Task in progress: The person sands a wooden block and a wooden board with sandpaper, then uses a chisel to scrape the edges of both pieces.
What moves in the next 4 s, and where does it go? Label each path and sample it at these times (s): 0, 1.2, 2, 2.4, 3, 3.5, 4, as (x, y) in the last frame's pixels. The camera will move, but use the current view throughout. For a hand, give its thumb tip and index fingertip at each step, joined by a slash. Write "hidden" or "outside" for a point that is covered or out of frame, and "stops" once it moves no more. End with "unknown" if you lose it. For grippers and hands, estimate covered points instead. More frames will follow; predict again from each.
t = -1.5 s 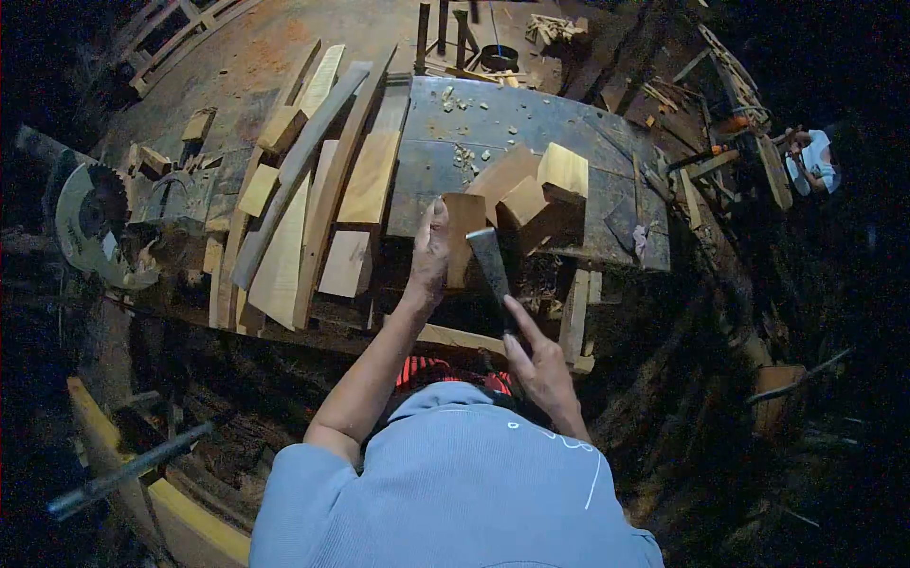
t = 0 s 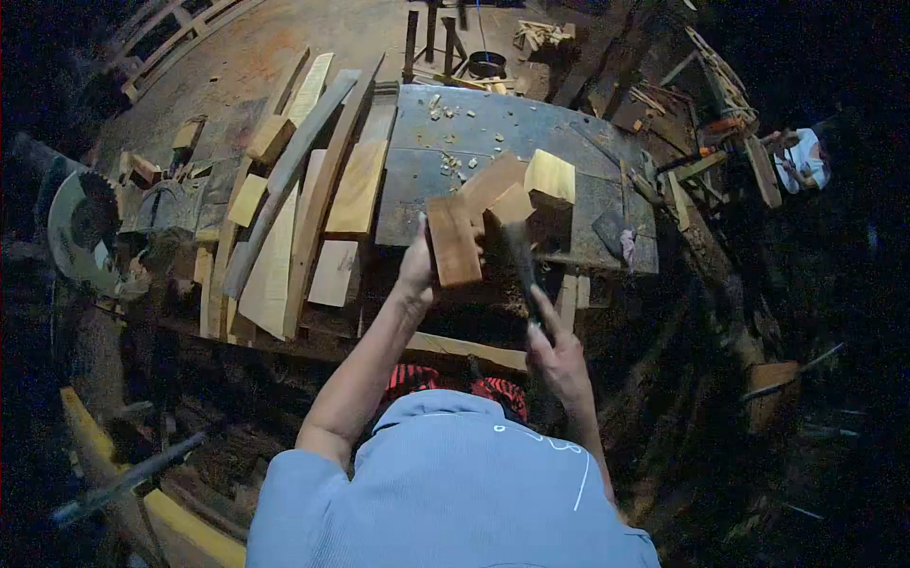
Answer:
wide metal chisel: (530, 284) (479, 313) (509, 308) (491, 307) (496, 303) (486, 288) (553, 287)
reddish-brown wooden block: (454, 240) (445, 241) (465, 240) (461, 238) (417, 228) (445, 246) (466, 202)
left hand: (428, 214)/(471, 223) (420, 214)/(456, 228) (466, 258)/(456, 216) (461, 260)/(456, 221) (386, 216)/(416, 219) (413, 233)/(456, 236) (469, 177)/(478, 186)
right hand: (531, 329)/(536, 291) (492, 359)/(494, 318) (519, 359)/(524, 317) (505, 355)/(507, 315) (505, 350)/(507, 314) (488, 335)/(490, 304) (545, 330)/(556, 298)

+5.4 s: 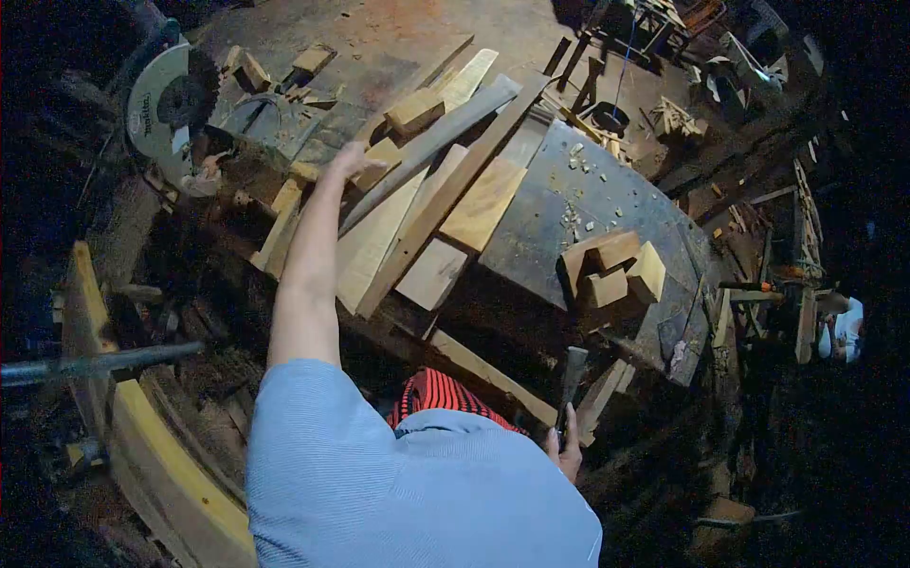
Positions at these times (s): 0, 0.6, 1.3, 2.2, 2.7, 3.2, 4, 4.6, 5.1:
wide metal chisel: (567, 396) (534, 350) (524, 395) (520, 415) (538, 401) (543, 378) (546, 388) (541, 380) (579, 337)
flat yellow wooden block: (374, 163) (429, 246) (449, 321) (458, 320) (491, 313) (522, 323) (482, 318) (493, 321) (514, 350)
left hand: (386, 166)/(368, 150) (399, 220)/(435, 218) (407, 308)/(440, 281) (409, 307)/(457, 284) (441, 297)/(491, 279) (475, 319)/(520, 304) (439, 324)/(408, 287) (456, 323)/(421, 288) (468, 326)/(487, 299)
right hand: (552, 433)/(568, 408) (542, 407)/(555, 363) (546, 443)/(541, 399) (547, 459)/(536, 421) (560, 444)/(553, 406) (561, 422)/(557, 381) (563, 435)/(560, 395) (560, 427)/(557, 387) (587, 397)/(591, 351)

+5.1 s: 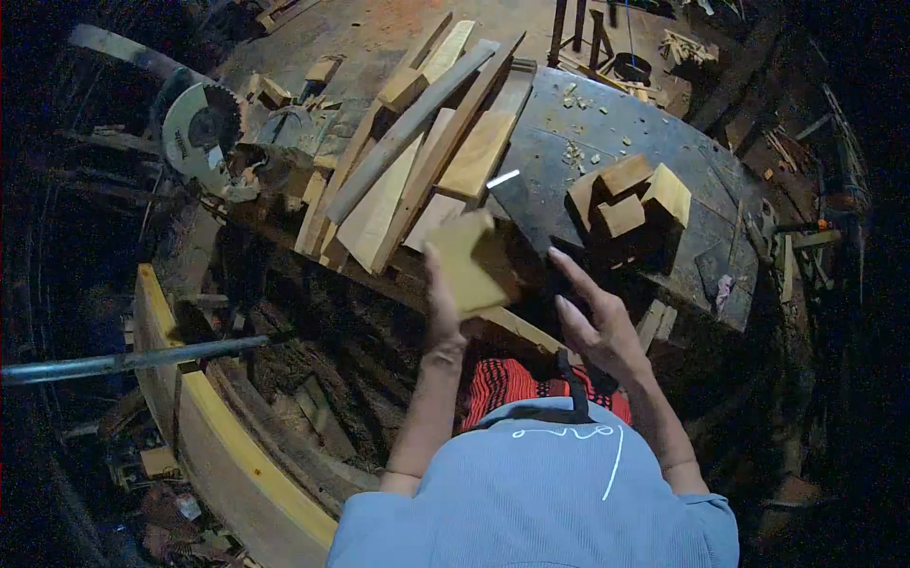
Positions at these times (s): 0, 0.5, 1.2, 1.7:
wide metal chisel: (535, 239) (518, 286) (529, 282) (506, 323)
flat yellow wooden block: (472, 263) (449, 240) (461, 251) (447, 241)
left hand: (422, 244)/(454, 224) (395, 226)/(420, 211) (409, 234)/(443, 220) (415, 233)/(452, 222)
right hand: (560, 309)/(555, 255) (551, 354)/(539, 300) (556, 339)/(548, 287) (539, 379)/(528, 333)

